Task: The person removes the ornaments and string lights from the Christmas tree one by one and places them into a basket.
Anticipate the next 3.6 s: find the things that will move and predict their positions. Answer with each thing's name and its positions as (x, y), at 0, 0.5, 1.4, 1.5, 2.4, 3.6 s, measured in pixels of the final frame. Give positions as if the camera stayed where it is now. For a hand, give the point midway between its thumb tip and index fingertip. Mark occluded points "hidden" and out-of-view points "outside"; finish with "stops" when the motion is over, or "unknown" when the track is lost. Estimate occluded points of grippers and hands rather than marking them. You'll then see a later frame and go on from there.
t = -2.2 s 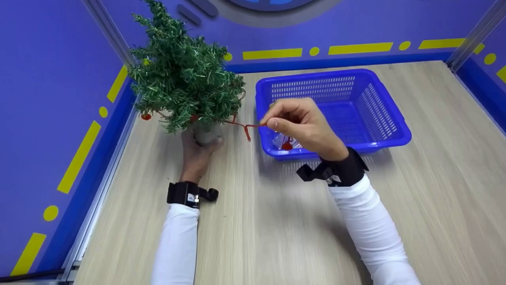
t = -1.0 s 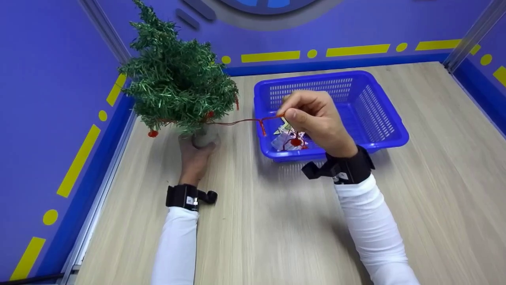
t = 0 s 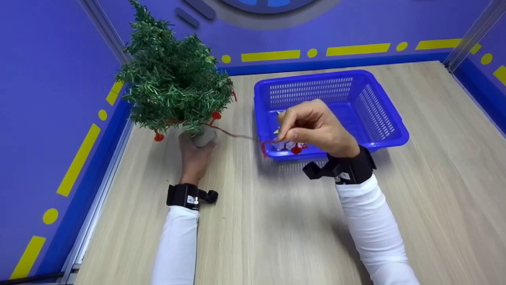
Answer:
red string lights: (259, 141) (252, 156) (264, 111) (265, 115) (263, 126) (261, 114)
right hand: (286, 141) (271, 143) (307, 105) (294, 109) (291, 135) (295, 117)

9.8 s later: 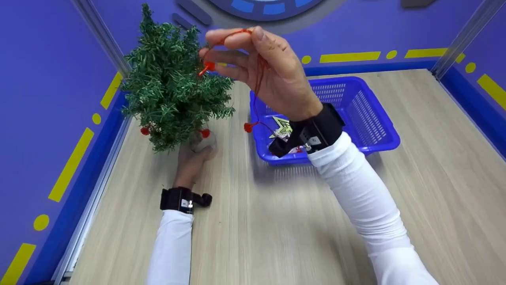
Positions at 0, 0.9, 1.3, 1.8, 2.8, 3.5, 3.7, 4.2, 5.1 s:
red string lights: (244, 32) (255, 119) (267, 153) (261, 108) (259, 137) (253, 141) (253, 141) (221, 143) (210, 126)
right hand: (245, 47) (288, 90) (275, 124) (289, 87) (296, 133) (284, 133) (255, 139) (223, 151) (214, 131)

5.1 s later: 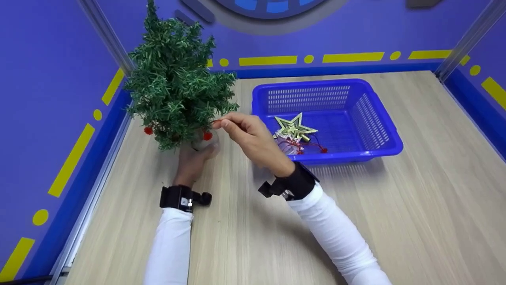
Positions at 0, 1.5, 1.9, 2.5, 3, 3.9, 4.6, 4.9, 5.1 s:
red string lights: (216, 123) (208, 162) (214, 160) (214, 166) (217, 168) (235, 129) (253, 121) stops
right hand: (221, 127) (214, 161) (225, 171) (223, 183) (226, 186) (256, 131) (279, 114) stops

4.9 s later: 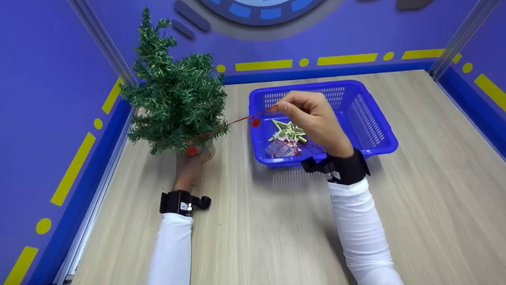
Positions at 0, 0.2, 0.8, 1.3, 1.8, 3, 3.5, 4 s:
red string lights: (255, 120) (257, 120) (258, 122) (254, 128) (252, 145) (217, 156) stops
right hand: (279, 113) (281, 111) (285, 111) (281, 121) (268, 144) (221, 162) stops

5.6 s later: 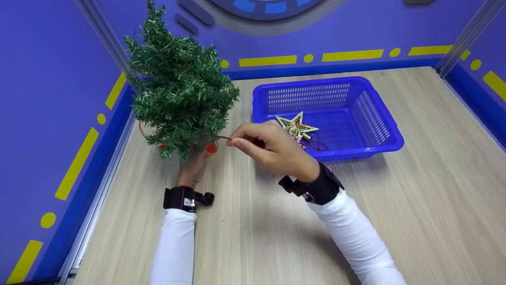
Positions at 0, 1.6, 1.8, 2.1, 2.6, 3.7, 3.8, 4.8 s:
red string lights: (225, 139) (237, 142) (227, 149) (216, 158) (224, 158) (286, 133) (288, 132) (341, 150)
right hand: (236, 148) (259, 144) (254, 152) (243, 165) (254, 161) (322, 119) (324, 118) (392, 101)

